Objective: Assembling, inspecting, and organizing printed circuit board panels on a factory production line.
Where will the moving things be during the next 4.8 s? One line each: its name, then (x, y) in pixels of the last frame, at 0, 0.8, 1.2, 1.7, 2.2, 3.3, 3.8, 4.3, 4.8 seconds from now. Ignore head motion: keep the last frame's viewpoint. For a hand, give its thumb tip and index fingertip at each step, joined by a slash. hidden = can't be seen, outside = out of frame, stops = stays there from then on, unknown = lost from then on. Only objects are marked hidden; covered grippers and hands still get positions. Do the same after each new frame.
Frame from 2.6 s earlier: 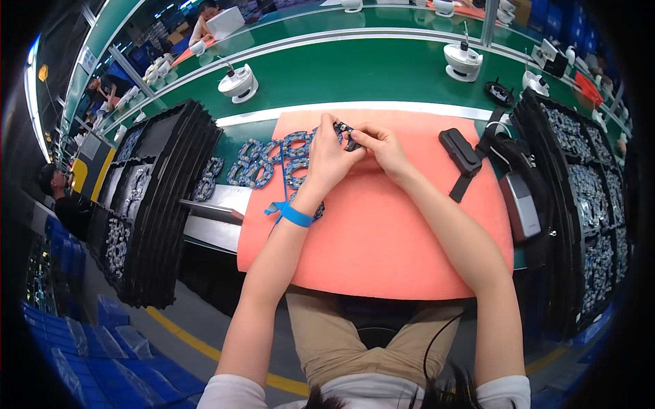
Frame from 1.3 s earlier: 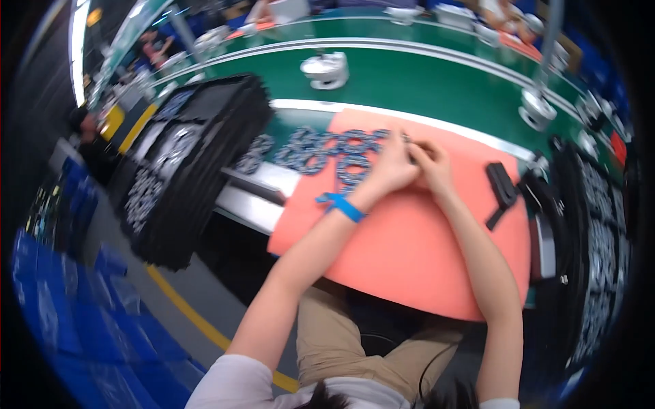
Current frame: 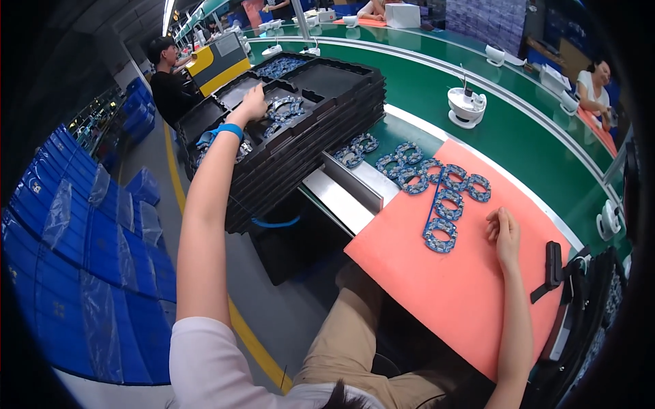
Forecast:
blue circuit board panel strip of rings: (447, 204) (447, 204) (447, 204) (442, 199) (437, 201) (474, 193) (473, 209) stops
ring-shaped blue circuit board: (477, 187) (477, 187) (477, 187) (477, 187) (478, 212) (509, 203) (495, 185) (499, 203) (500, 205)
left hand: (263, 101)/(262, 83) (259, 92)/(253, 91) (368, 134)/(371, 130) (435, 193)/(428, 177) (427, 176)/(435, 191) (469, 189)/(473, 192) (497, 182)/(501, 189) (495, 201)/(499, 194) (493, 193)/(494, 197)
right hand: (505, 208)/(491, 221) (495, 213)/(487, 226) (484, 218)/(482, 224) (479, 215)/(477, 216) (482, 217)/(484, 203) (525, 194)/(512, 194) (499, 207)/(506, 191) (517, 195)/(508, 193) (511, 198)/(506, 197)

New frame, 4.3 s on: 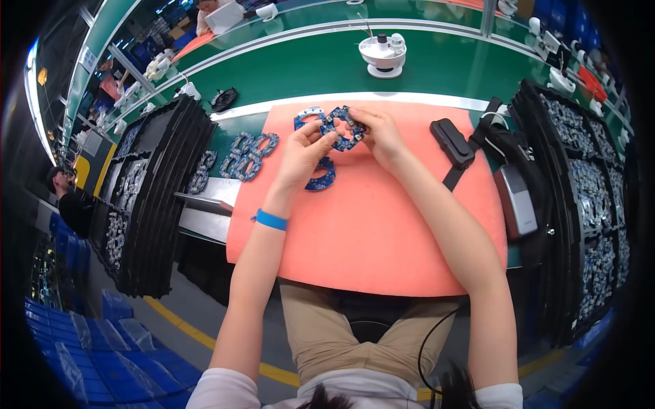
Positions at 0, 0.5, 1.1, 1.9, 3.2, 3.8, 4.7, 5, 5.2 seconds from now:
blue circuit board panel strip of rings: (318, 164) (318, 164) (318, 164) (318, 164) (318, 164) (318, 164) (313, 136) (321, 135) (331, 144)
ring-shaped blue circuit board: (343, 129) (346, 130) (339, 147) (123, 166) (150, 157) (149, 161) hidden hidden hidden
left hand: (330, 131)/(334, 122) (324, 126)/(330, 128) (321, 141)/(323, 145) (123, 159)/(119, 170) (152, 158)/(146, 157) (153, 165)/(147, 167) (327, 124)/(302, 122) (319, 125)/(322, 125) (317, 127)/(332, 134)
right hand: (353, 109)/(344, 114) (350, 116)/(346, 119) (335, 137)/(340, 135) (324, 180)/(327, 179) (327, 181)/(328, 179) (325, 178)/(324, 176) (344, 145)/(331, 132) (352, 125)/(347, 117) (360, 107)/(363, 102)

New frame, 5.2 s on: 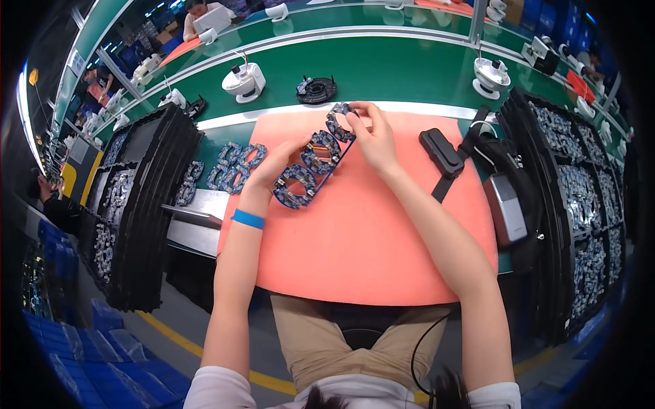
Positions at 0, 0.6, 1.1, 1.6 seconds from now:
blue circuit board panel strip of rings: (320, 154) (328, 166) (320, 165) (314, 177)
left hand: (307, 138)/(321, 144) (322, 131)/(331, 137) (298, 114)/(318, 121) (300, 118)/(318, 127)
right hand: (350, 117)/(352, 112) (348, 117)/(343, 120) (339, 120)/(334, 125) (334, 127)/(329, 131)

